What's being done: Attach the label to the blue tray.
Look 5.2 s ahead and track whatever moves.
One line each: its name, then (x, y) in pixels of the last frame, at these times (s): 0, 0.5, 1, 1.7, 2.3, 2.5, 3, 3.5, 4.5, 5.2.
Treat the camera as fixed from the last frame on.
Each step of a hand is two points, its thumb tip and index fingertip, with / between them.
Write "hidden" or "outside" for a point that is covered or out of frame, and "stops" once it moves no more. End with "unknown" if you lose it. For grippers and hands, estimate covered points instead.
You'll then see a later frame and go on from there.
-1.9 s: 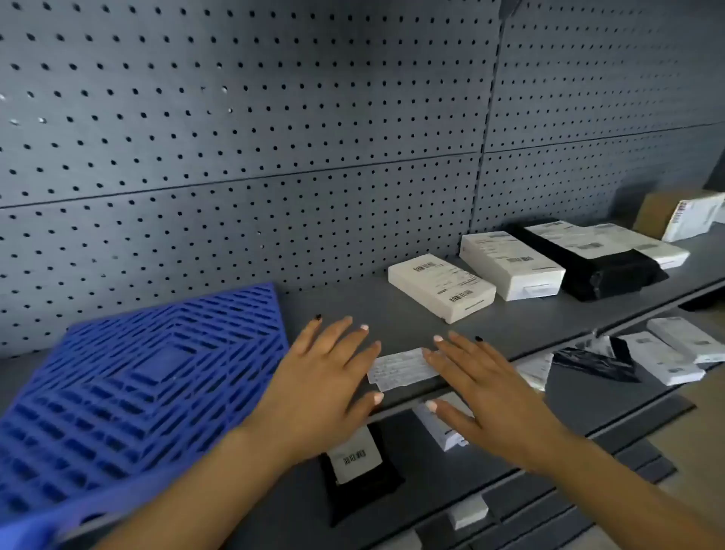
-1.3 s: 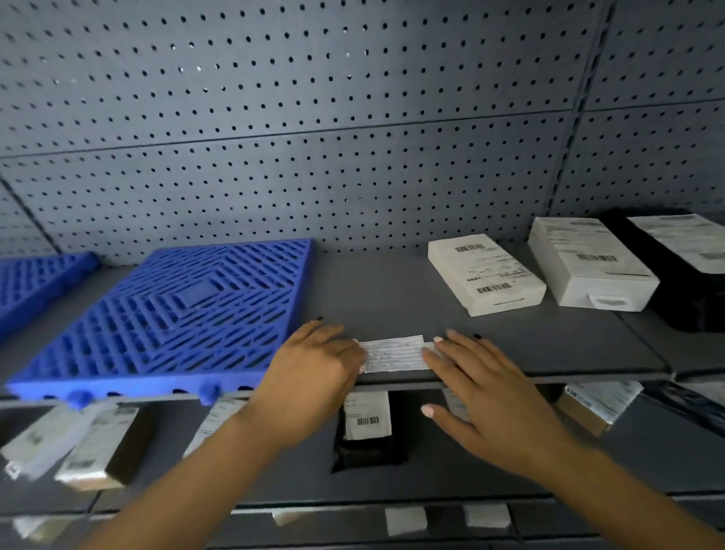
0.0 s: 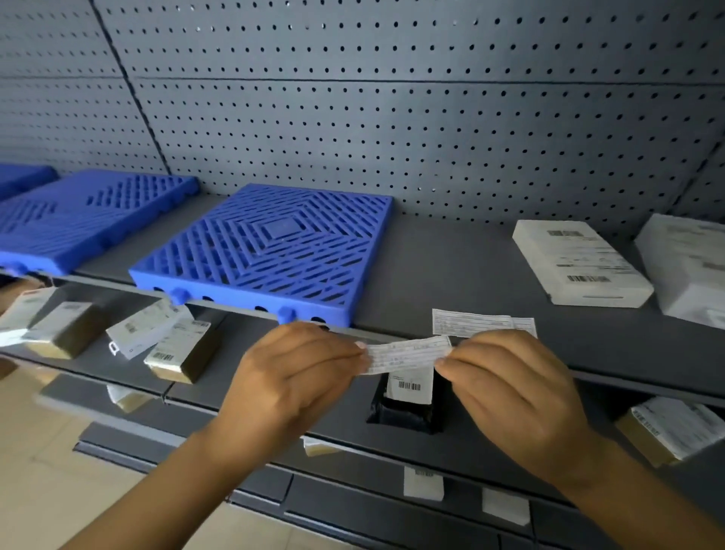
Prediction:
white paper label: (406, 355) (87, 388) outside outside outside outside outside outside hidden hidden

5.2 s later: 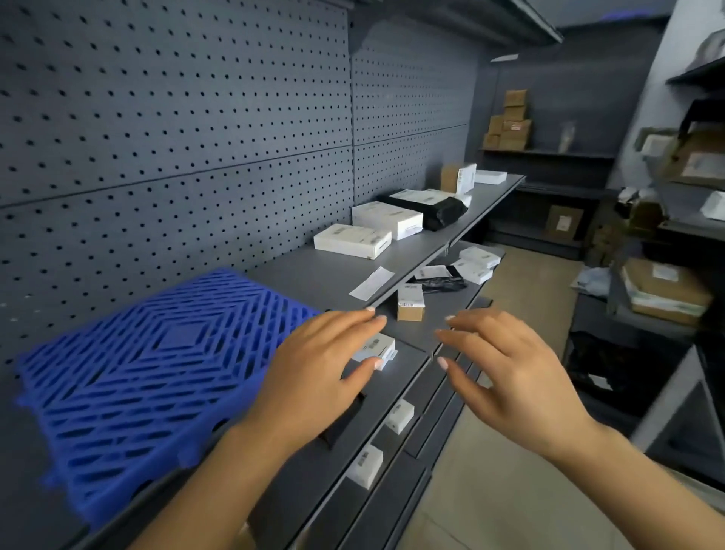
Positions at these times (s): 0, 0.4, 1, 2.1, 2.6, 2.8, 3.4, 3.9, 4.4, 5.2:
white paper label: (372, 282) (372, 282) (372, 282) (384, 296) (295, 430) outside outside outside outside outside
left hand: (376, 357)/(381, 316) (393, 301)/(387, 282) (387, 297)/(373, 294) (384, 305)/(381, 301) (280, 481)/(281, 462) outside unknown
right hand: (445, 355)/(440, 332) (443, 289)/(437, 274) (406, 275)/(394, 272) (406, 283)/(403, 286) (334, 395)/(334, 395) (248, 520)/(252, 515) outside outside outside outside

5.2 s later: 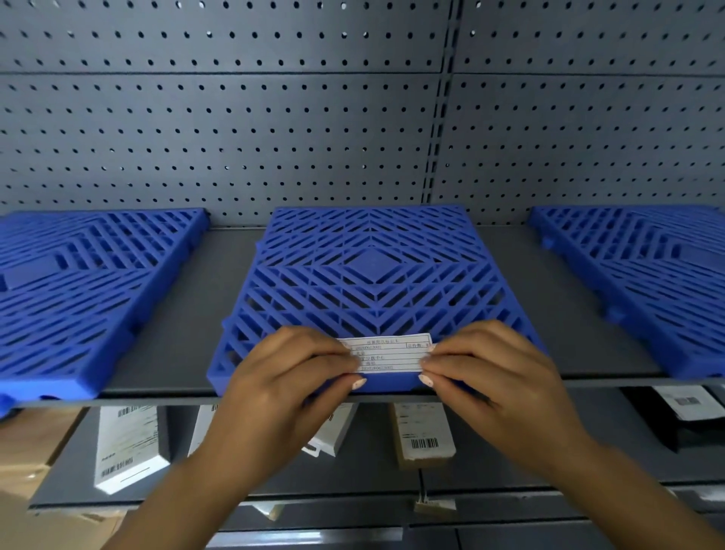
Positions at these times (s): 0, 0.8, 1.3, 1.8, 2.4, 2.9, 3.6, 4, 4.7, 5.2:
white paper label: (386, 353) (418, 348) stops
left hand: (357, 372)/(355, 356) (455, 368)/(452, 317) outside outside outside outside outside outside outside outside
right hand: (426, 365)/(422, 354) (574, 387)/(559, 354) outside outside outside outside outside outside outside outside

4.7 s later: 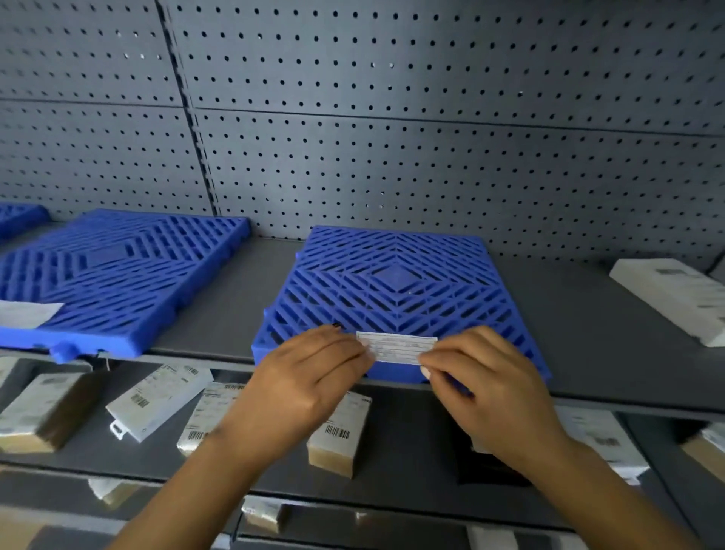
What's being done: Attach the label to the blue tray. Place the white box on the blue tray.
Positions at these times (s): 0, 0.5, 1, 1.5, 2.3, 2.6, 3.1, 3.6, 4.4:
flat white box: (674, 297) (674, 297) (674, 297) (674, 297) (674, 297) (674, 297) (678, 302) outside (474, 341)
thick white box with hang tab: outside outside outside outside outside outside outside outside (600, 313)
left hand: (354, 363)/(367, 349) (355, 365)/(366, 350) (385, 347)/(398, 308) (690, 382)/(683, 316) outside outside outside outside (589, 421)/(508, 348)
right hand: (429, 362)/(423, 355) (426, 366)/(428, 349) (465, 365)/(472, 337) outside outside outside outside outside (700, 410)/(637, 330)

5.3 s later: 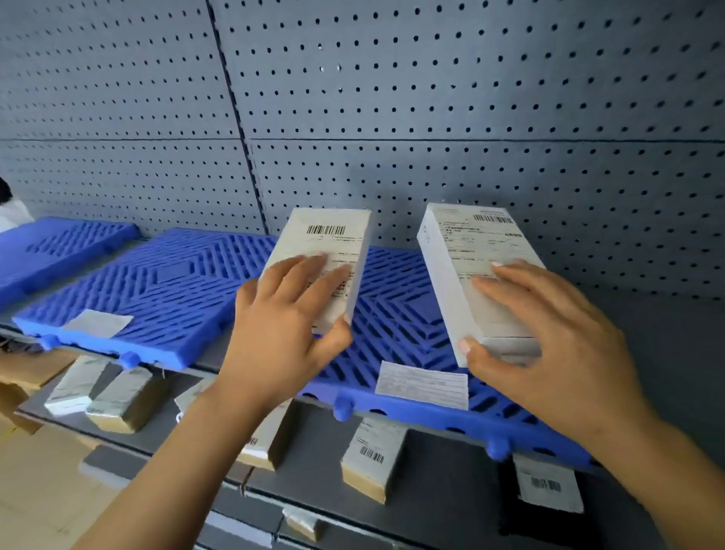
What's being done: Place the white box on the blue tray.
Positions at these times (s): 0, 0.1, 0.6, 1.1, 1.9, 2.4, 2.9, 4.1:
flat white box: (317, 263) (323, 261) (341, 277) (352, 290) (370, 288) stops
thick white box with hang tab: (481, 281) (477, 284) (482, 331) (498, 347) (104, 319) outside outside (16, 241)
left hand: (344, 318)/(343, 275) (339, 315)/(342, 273) (328, 331)/(347, 292) (358, 335)/(370, 288) outside/(1, 329) outside outside outside
right hand: (467, 338)/(474, 281) (454, 337)/(468, 282) (418, 398)/(463, 331) (440, 431)/(484, 349) (16, 405)/(69, 329) outside outside outside

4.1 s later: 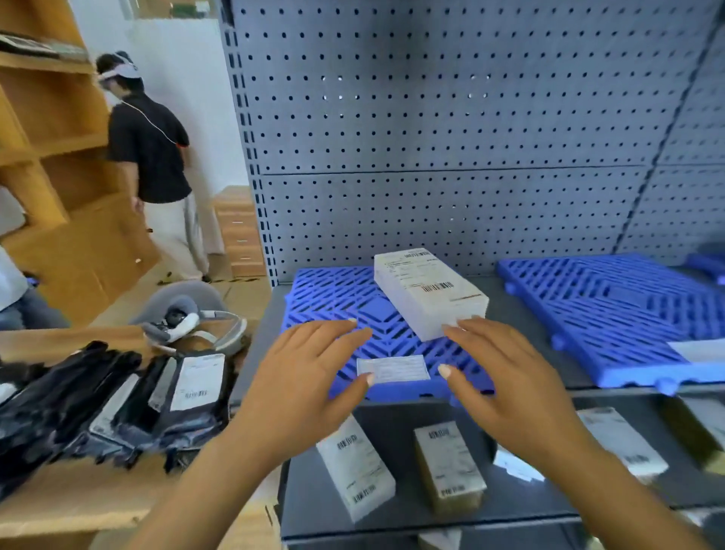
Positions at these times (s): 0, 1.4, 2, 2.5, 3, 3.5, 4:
white box with red mark: (355, 467) (355, 467) (346, 496) outside outside (305, 319) (321, 286)
brown box with white label: (450, 465) (450, 465) (461, 481) outside outside (517, 369) (484, 298)
left hand: (368, 374)/(365, 332) (403, 486)/(389, 447) (396, 539)/(382, 512) outside outside (364, 418)/(352, 336) (361, 329)/(353, 277)
right hand: (446, 363)/(447, 331) (435, 501)/(433, 458) (463, 533)/(450, 484) outside outside (528, 464)/(511, 373) (490, 352)/(479, 289)

